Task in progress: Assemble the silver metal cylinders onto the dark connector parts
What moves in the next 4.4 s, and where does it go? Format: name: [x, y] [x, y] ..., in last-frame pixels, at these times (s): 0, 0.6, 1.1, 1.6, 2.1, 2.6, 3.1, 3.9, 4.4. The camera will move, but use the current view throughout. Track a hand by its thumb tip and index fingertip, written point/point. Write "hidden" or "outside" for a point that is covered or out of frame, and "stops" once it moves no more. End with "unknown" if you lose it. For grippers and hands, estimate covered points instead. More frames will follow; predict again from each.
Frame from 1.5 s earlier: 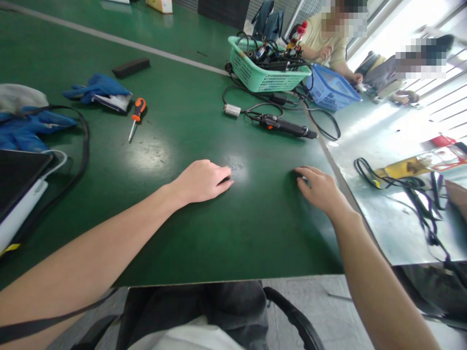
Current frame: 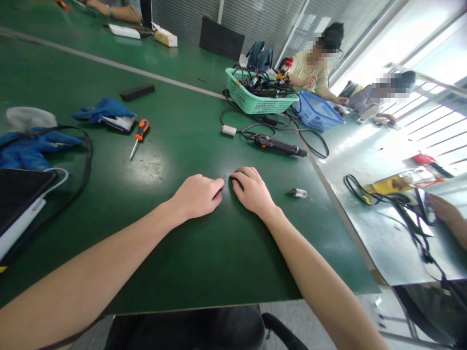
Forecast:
long silver metal cylinder: [228, 130] [223, 132] [228, 173] [235, 191] [238, 194] stops
left hand: [220, 191]/[217, 193] [214, 191]/[214, 193] [215, 189]/[216, 181] [223, 193]/[223, 186] [226, 198]/[224, 195] [224, 195]/[223, 193] [222, 194]/[224, 191] [224, 195]/[221, 196] [224, 195]/[221, 196]
right hand: [235, 180]/[228, 178] [223, 134]/[226, 131] [226, 176]/[225, 168] [234, 197]/[230, 186] stops

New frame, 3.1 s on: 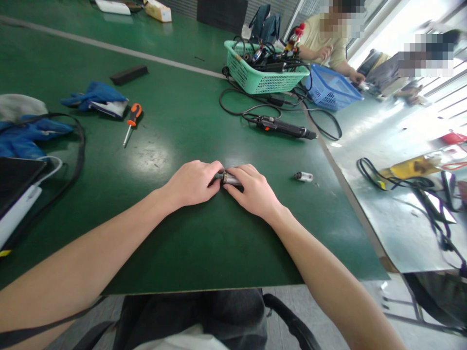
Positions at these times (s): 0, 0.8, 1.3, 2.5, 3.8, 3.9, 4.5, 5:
long silver metal cylinder: [232, 179] [232, 178] [233, 178] [234, 179] [232, 180] [230, 177] [291, 152] [300, 163]
right hand: [227, 185]/[225, 174] [227, 185]/[224, 174] [227, 185]/[224, 174] [230, 185]/[226, 174] [231, 186]/[220, 174] [233, 184]/[219, 178] [285, 153]/[279, 149] [301, 164]/[292, 162]

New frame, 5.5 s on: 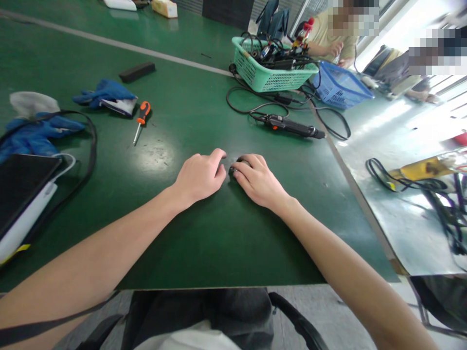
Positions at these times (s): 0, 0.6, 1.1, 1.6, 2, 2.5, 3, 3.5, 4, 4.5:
short silver cylinder with dark tip: [233, 172] [241, 178] [243, 181] [242, 185] [243, 189] [243, 187] stops
long silver metal cylinder: [242, 162] [245, 168] [246, 168] [245, 168] [247, 168] [251, 170] stops
left hand: [221, 166]/[223, 159] [227, 171]/[228, 169] [234, 184]/[226, 182] [234, 189]/[229, 182] [235, 193]/[232, 185] [236, 193]/[228, 184] [236, 192]/[229, 186] [232, 187]/[230, 184] stops
right hand: [238, 174]/[231, 169] [250, 175]/[237, 160] [250, 171]/[241, 162] [249, 171]/[241, 161] [249, 172]/[244, 160] [239, 193]/[235, 182] stops

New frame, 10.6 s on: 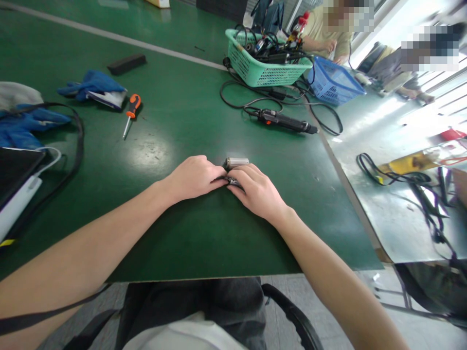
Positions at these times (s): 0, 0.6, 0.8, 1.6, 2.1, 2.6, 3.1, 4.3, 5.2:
short silver cylinder with dark tip: [233, 181] [293, 178] [304, 165] [306, 156] stops
long silver metal cylinder: [237, 162] [237, 162] [237, 162] [237, 162] [228, 154] [233, 170] stops
small dark connector part: [223, 177] hidden hidden hidden hidden [219, 167] stops
left hand: [225, 181]/[219, 180] [225, 185]/[220, 178] [224, 183]/[220, 179] [219, 179]/[217, 180] [220, 173]/[217, 175] stops
right hand: [231, 186]/[224, 180] [288, 179]/[279, 171] [301, 167]/[296, 161] [274, 162]/[270, 148] [229, 161]/[226, 151] [228, 178]/[226, 168] stops

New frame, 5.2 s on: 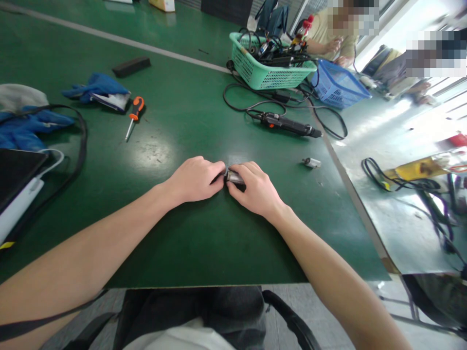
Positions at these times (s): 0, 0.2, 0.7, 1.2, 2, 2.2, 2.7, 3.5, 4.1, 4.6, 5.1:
long silver metal cylinder: [236, 177] [236, 177] [236, 176] [236, 176] [237, 176] [236, 176] [234, 177] [290, 152] [303, 160] [227, 165] [226, 163]
small dark connector part: [220, 174] [220, 174] [220, 173] [220, 174] [221, 174] [221, 174] [221, 175] hidden hidden [214, 163] [215, 165]
left hand: [222, 177]/[219, 178] [222, 177]/[219, 178] [221, 175]/[218, 177] [221, 177]/[219, 178] [222, 177]/[219, 178] [222, 178]/[219, 178] [226, 178]/[217, 178] [222, 178]/[213, 179] [223, 178]/[213, 180] [218, 166]/[216, 157] [218, 167]/[217, 161]
right hand: [230, 183]/[228, 174] [231, 182]/[228, 174] [232, 183]/[228, 174] [231, 182]/[228, 174] [232, 182]/[228, 174] [231, 183]/[228, 174] [237, 183]/[224, 176] [286, 155]/[279, 148] [300, 166]/[300, 154] [232, 172]/[223, 159] [229, 173]/[222, 158]

